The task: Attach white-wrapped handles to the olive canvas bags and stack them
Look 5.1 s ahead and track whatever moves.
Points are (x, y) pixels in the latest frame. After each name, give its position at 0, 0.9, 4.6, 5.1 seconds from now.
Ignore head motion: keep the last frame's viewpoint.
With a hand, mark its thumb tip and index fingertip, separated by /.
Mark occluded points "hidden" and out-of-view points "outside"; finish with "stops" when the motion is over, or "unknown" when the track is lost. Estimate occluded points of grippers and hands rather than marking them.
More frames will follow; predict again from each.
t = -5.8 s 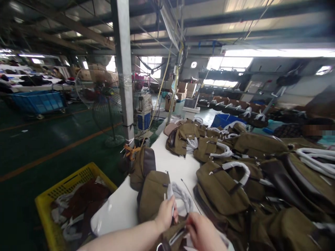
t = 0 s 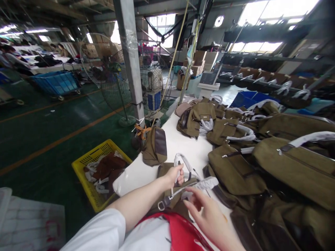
olive canvas bag with white-wrapped handles: (175, 201) (181, 203) (288, 130) (275, 135)
olive canvas bag with white-wrapped handles: (165, 172) (165, 172) hidden (180, 187)
left hand: (186, 162)/(182, 175) (191, 187)/(189, 194) outside (181, 177)/(182, 173)

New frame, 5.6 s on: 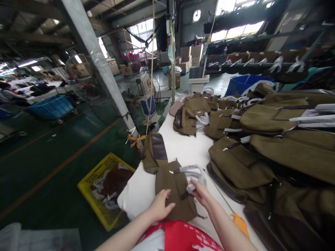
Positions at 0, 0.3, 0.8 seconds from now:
olive canvas bag with white-wrapped handles: (174, 192) (175, 192) (172, 206)
left hand: (174, 205)/(172, 192) (178, 187)/(181, 183) (176, 176)/(179, 182)
right hand: (190, 177)/(189, 183) (178, 175)/(177, 182) (187, 209)/(182, 199)

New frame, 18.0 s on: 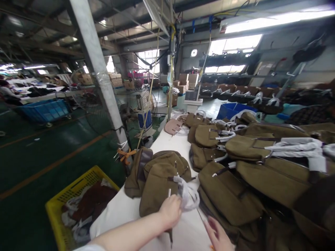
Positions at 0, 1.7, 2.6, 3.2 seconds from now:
olive canvas bag with white-wrapped handles: (159, 191) outside outside outside
orange tool with long metal rod: (213, 246) outside stops
left hand: (180, 210)/(182, 205) (171, 211)/(167, 235) (170, 212)/(168, 237) (161, 212)/(162, 233)
right hand: (207, 221)/(207, 218) outside outside outside/(175, 244)

